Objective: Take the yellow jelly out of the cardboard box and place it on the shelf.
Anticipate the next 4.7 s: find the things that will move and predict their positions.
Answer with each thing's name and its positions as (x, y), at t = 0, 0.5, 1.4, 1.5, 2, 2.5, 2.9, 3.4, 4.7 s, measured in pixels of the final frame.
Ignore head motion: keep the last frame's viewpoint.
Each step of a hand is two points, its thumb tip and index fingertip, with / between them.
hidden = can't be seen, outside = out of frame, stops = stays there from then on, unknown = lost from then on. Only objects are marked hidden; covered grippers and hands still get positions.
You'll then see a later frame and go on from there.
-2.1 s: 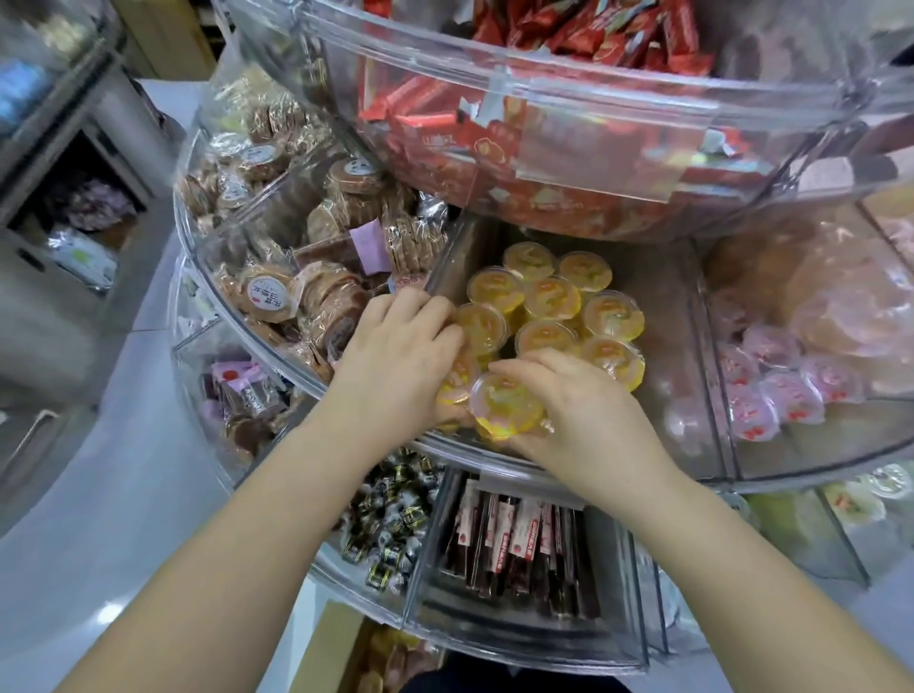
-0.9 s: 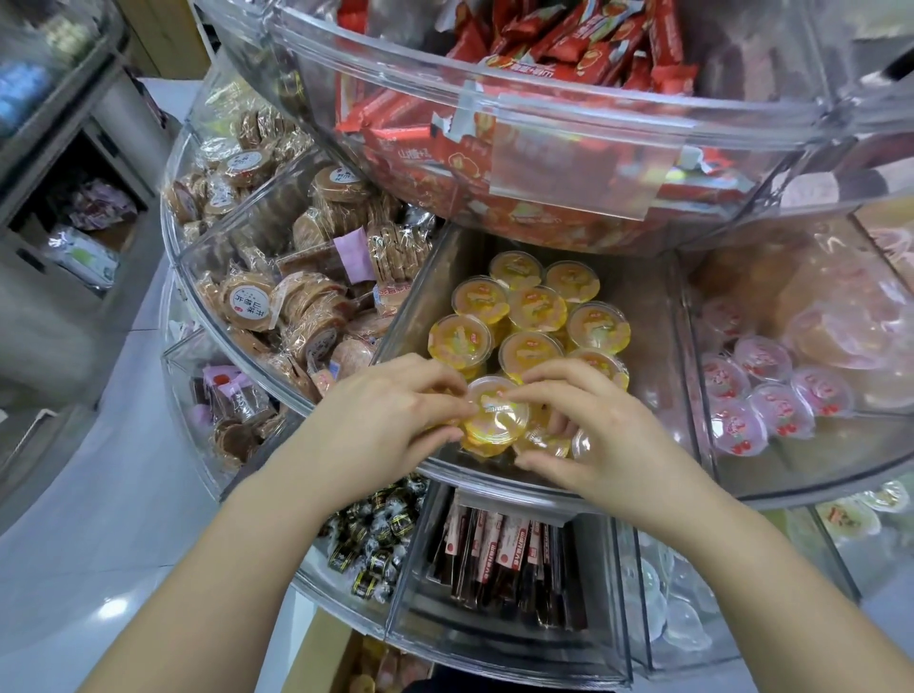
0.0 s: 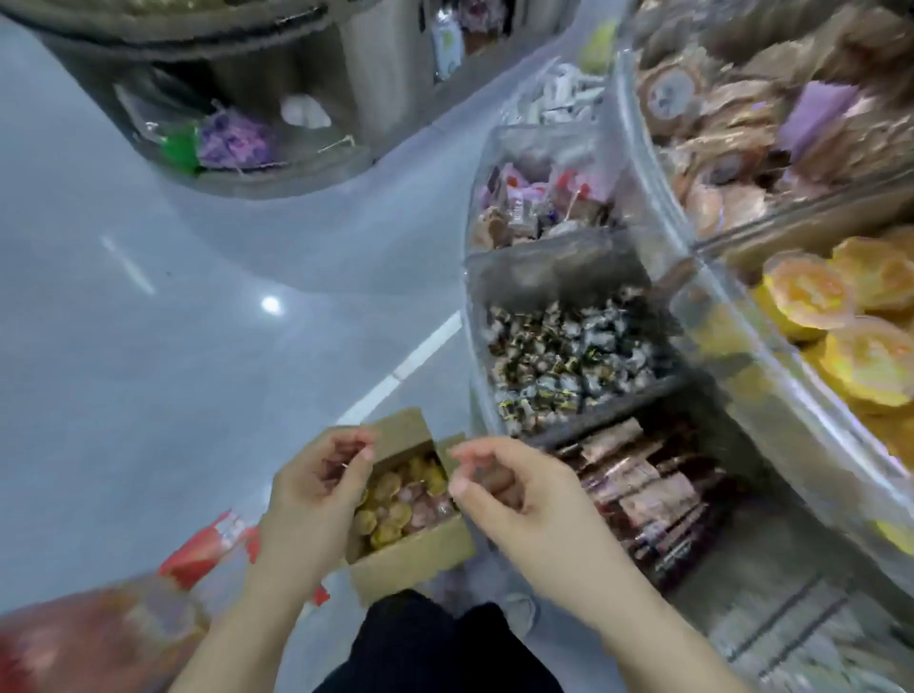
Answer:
yellow jelly cup: hidden (345, 510) (359, 511) (353, 502) (402, 411) outside outside (899, 434) (901, 436)
yellow jelly cup: hidden hidden (397, 493) (391, 486) (470, 420) outside outside outside outside
left hand: (372, 449)/(384, 448) (354, 538)/(356, 528) (371, 510)/(356, 503) (366, 506)/(349, 483) (425, 449)/(386, 342) outside outside (860, 442)/outside (859, 439)/outside
right hand: (448, 485)/(440, 466) (396, 514)/(395, 513) (387, 502)/(399, 485) (379, 494)/(398, 474) (435, 454)/(469, 360) outside outside (909, 518)/outside outside

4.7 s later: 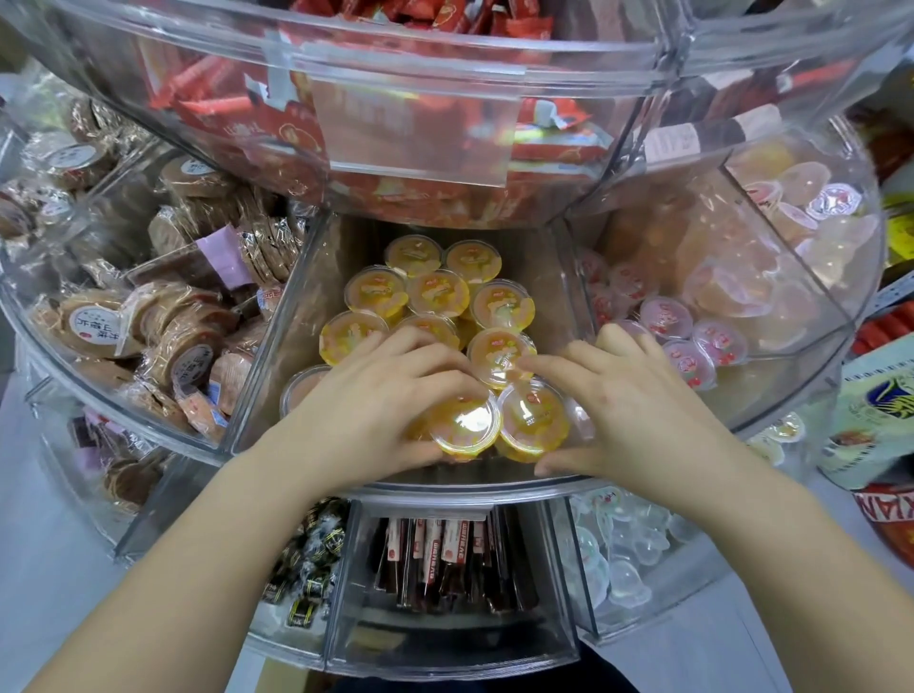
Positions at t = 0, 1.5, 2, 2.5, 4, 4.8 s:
yellow jelly cup: (306, 390) (337, 418) (342, 419) (337, 409) hidden hidden
yellow jelly cup: (463, 420) (465, 404) (468, 401) (466, 399) hidden hidden
yellow jelly cup: hidden hidden hidden hidden (339, 664) outside
left hand: (446, 451)/(478, 395) (319, 463)/(367, 406) (368, 445)/(382, 410) (370, 415)/(381, 403) outside outside
right hand: (538, 485)/(533, 382) (505, 462)/(478, 427) (489, 457)/(472, 415) (479, 451)/(465, 404) (344, 677)/(343, 647) outside

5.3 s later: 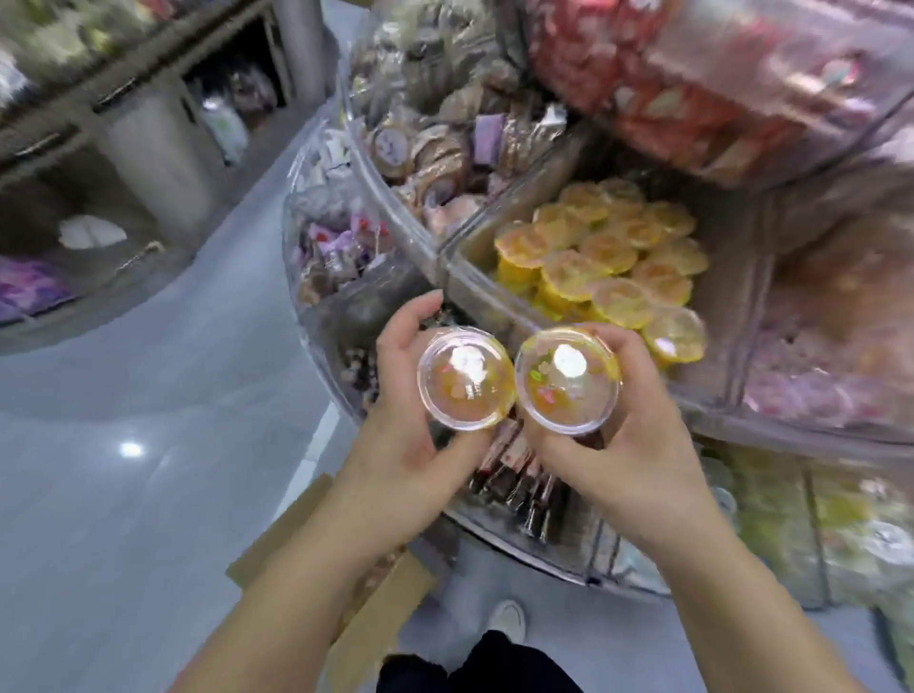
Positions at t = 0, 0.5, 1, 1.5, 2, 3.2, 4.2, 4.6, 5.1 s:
yellow jelly cup: (466, 379) (651, 229) (567, 179) (584, 174) (597, 181) (586, 176) hidden hidden hidden
yellow jelly cup: (567, 380) (778, 243) (675, 204) (639, 207) (658, 203) (643, 202) hidden hidden hidden
yellow jelly cup: hidden hidden hidden hidden hidden hidden hidden (316, 599) (350, 601)
left hand: (498, 409)/(443, 298) (691, 280)/(664, 188) (604, 223)/(588, 167) (610, 221)/(578, 149) (563, 209)/(589, 141) (578, 202)/(605, 149) (326, 509)/(324, 492) (329, 623)/(325, 615) (358, 605)/(348, 586)
right hand: (519, 428)/(548, 345) (700, 267)/(751, 219) (624, 235)/(663, 181) (615, 243)/(632, 184) (613, 239)/(647, 180) (615, 248)/(649, 159) (359, 506)/(345, 489) (371, 580)/(369, 573) (368, 536)/(360, 528)

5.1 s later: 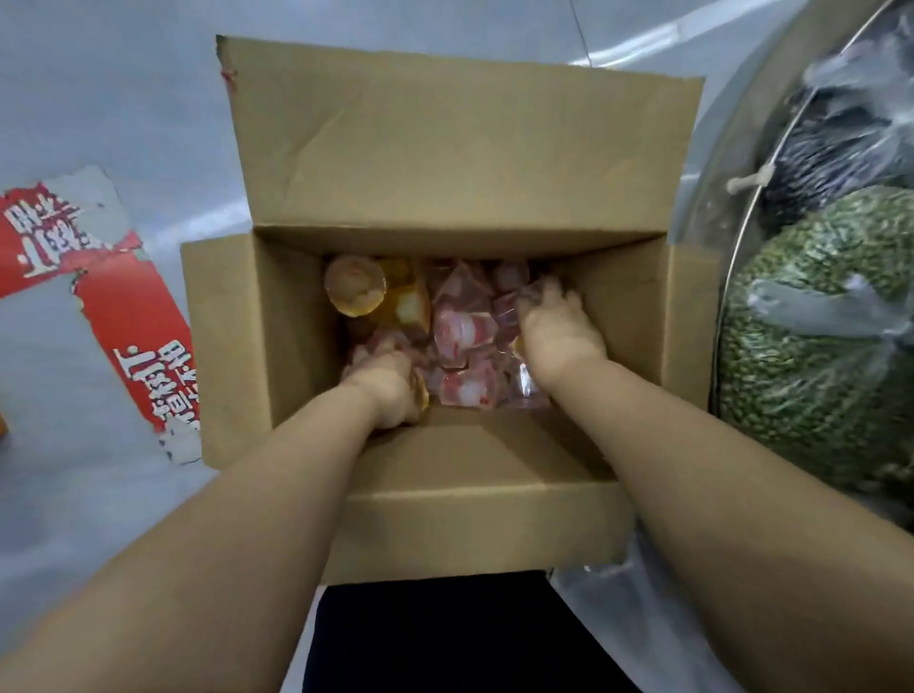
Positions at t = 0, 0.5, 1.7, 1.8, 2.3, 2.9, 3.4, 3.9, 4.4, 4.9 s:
yellow jelly cup: (416, 391) (438, 373) hidden hidden hidden hidden hidden hidden hidden hidden
yellow jelly cup: (523, 347) (553, 365) hidden hidden hidden hidden hidden hidden hidden hidden
left hand: (419, 406)/(422, 353) (471, 350)/(443, 318) unknown
right hand: (529, 326)/(522, 294) (552, 347)/(532, 340) unknown

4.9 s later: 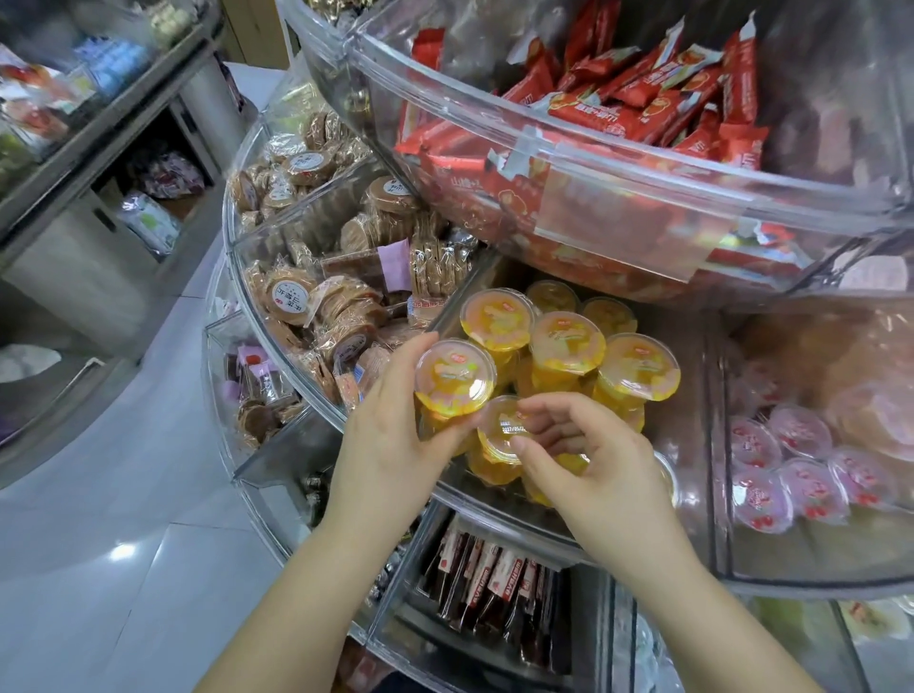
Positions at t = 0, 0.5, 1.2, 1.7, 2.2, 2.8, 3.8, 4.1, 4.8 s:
yellow jelly cup: (456, 377) (466, 363) hidden hidden hidden hidden (465, 361) stops
yellow jelly cup: hidden hidden hidden outside outside outside (576, 450) (533, 397) (531, 399)
yellow jelly cup: hidden hidden hidden outside outside outside (701, 507) (657, 447) (608, 427)
left hand: (493, 419)/(446, 338) (494, 424)/(434, 307) outside outside outside outside (630, 502)/(563, 397) (572, 450)/(515, 371) (536, 441)/(544, 395)
right hand: (511, 444)/(512, 417) (520, 448)/(520, 414) outside outside outside/(330, 687) outside (634, 537)/(665, 431) (583, 470)/(651, 401) (575, 467)/(597, 395)

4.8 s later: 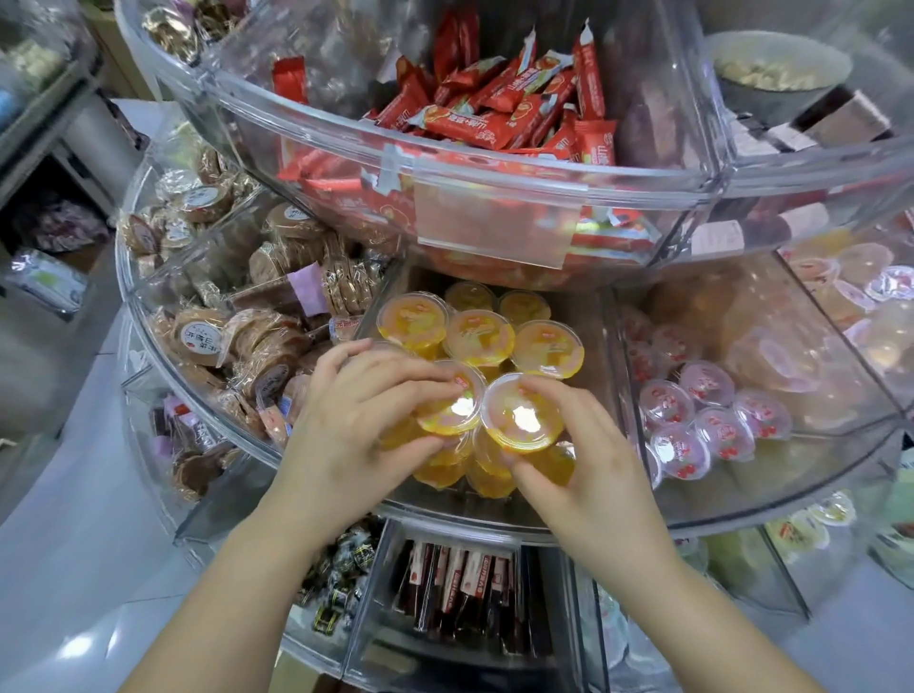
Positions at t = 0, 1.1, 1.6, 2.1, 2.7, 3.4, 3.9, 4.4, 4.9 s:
yellow jelly cup: outside outside outside outside outside outside (639, 510) (601, 421) (599, 414)
pink jelly cup: hidden hidden outside outside outside outside (783, 514) (757, 410) (751, 405)
left hand: (458, 438)/(462, 393) (272, 654)/(263, 653) outside outside outside outside (662, 553)/(623, 412) (575, 466)/(598, 378) (584, 457)/(584, 400)
right hand: (502, 455)/(506, 384) outside/(330, 687) outside outside outside outside (689, 566)/(702, 459) (672, 436)/(709, 375) (675, 435)/(704, 374)

